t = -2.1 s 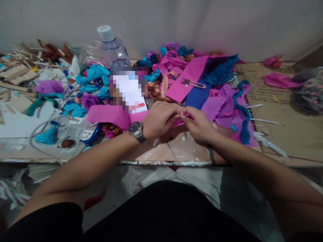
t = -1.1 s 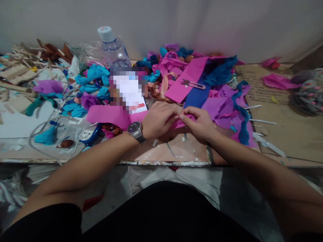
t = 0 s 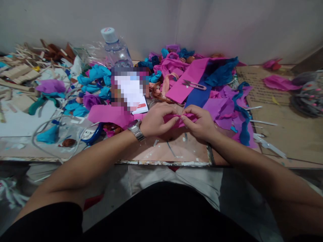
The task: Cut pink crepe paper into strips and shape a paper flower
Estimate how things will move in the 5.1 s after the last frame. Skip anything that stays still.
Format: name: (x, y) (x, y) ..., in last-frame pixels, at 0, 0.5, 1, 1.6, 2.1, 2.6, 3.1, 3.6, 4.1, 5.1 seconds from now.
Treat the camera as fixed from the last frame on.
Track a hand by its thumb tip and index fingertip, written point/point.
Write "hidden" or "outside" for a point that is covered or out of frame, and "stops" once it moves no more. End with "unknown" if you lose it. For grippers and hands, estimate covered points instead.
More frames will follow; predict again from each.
long pink crepe paper strip: (177, 123) (173, 119) (172, 125) (171, 127) (171, 126) (171, 126) (170, 125) (176, 126) stops
left hand: (179, 118)/(179, 118) (173, 109)/(173, 112) (175, 116)/(176, 117) (172, 120)/(177, 120) (170, 120)/(178, 120) (168, 121)/(178, 121) (165, 117)/(177, 118) (176, 123)/(172, 120) (170, 120)/(172, 120) (176, 119)/(174, 121)
right hand: (181, 116)/(182, 118) (184, 113)/(184, 114) (179, 118)/(178, 118) (181, 118)/(178, 119) (182, 119)/(177, 119) (182, 117)/(177, 118) (182, 118)/(177, 118) (180, 121)/(176, 121) (180, 121)/(175, 122) (180, 121)/(178, 120)

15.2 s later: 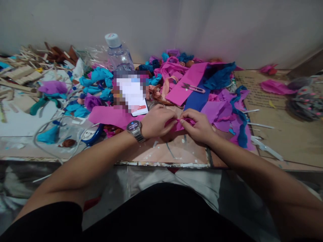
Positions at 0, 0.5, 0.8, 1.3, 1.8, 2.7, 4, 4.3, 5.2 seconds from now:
long pink crepe paper strip: (178, 126) (174, 128) (174, 128) (173, 128) (173, 126) (171, 129) stops
left hand: (176, 122)/(175, 121) (174, 122)/(175, 122) (172, 123)/(174, 125) (169, 124)/(174, 127) (168, 121)/(172, 123) (168, 120)/(170, 121) (171, 122)/(169, 125) (172, 125)/(171, 127) (175, 124)/(174, 126)

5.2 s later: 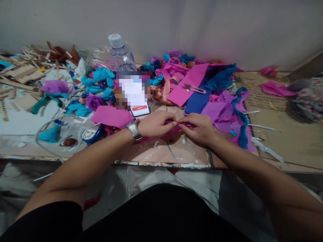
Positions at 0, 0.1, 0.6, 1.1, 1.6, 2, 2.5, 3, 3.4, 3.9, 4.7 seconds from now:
long pink crepe paper strip: (173, 131) (173, 131) (170, 126) (172, 129) (168, 123) (168, 124) (171, 132) (170, 135) stops
left hand: (176, 124)/(174, 127) (176, 125)/(173, 127) (169, 118)/(169, 123) (176, 123)/(173, 122) (168, 110)/(168, 112) (169, 110)/(169, 109) (171, 125)/(175, 126) (175, 126)/(173, 128) (176, 125)/(173, 129) (170, 126)/(174, 128) (175, 123)/(172, 128)

